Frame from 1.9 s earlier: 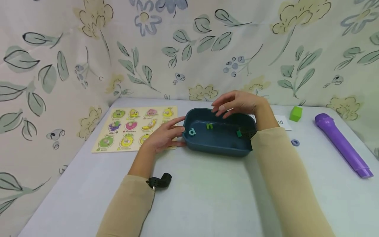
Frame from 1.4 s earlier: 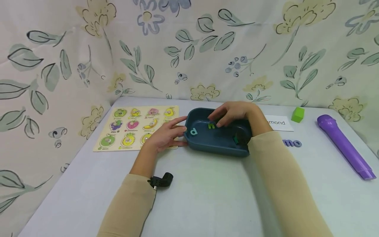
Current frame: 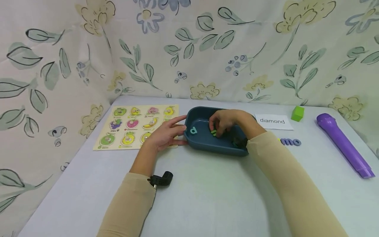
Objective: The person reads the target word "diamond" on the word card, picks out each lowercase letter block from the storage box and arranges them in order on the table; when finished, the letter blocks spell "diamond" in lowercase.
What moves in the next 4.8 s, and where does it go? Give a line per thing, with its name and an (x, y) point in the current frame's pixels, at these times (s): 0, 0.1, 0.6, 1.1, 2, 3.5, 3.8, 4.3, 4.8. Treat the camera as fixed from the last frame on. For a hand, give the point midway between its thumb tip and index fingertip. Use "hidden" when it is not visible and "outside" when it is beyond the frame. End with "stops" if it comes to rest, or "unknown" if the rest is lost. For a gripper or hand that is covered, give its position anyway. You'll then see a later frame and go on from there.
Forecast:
green letter n block: (214, 132) (214, 132) (213, 129) (219, 114) (237, 111) (297, 125) (313, 127) (314, 132) (309, 144)
right hand: (215, 134) (215, 134) (214, 130) (218, 114) (237, 109) (300, 124) (317, 126) (319, 130) (310, 142)

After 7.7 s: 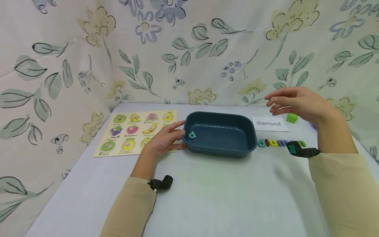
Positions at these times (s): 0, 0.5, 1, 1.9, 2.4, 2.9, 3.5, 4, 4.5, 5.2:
teal letter d block: (192, 135) (192, 135) (192, 135) (192, 135) (193, 136) (195, 137) (196, 137) (197, 136) (201, 126) (215, 116)
right hand: (269, 100) (244, 100) (218, 104) (196, 129) (196, 137) (196, 138) (197, 138) (197, 138) (201, 129) (215, 117)

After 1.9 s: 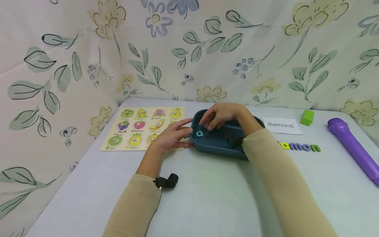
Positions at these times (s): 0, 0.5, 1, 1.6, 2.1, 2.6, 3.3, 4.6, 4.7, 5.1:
teal letter d block: (199, 133) (200, 134) (202, 136) (203, 136) (204, 135) (209, 125) (225, 115) (279, 109) (285, 109) (307, 115)
right hand: (204, 128) (203, 135) (203, 137) (204, 137) (205, 137) (210, 128) (224, 116) (280, 111) (285, 112) (307, 118)

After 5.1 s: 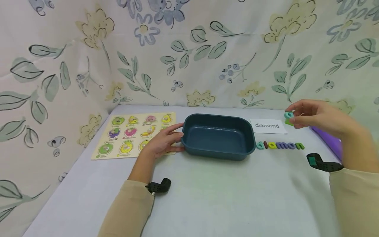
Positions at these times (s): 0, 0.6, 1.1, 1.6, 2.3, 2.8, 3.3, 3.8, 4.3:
teal letter d block: (289, 115) (312, 129) (315, 141) (310, 146) stops
right hand: (289, 117) (311, 133) (314, 145) (312, 149) (310, 147) stops

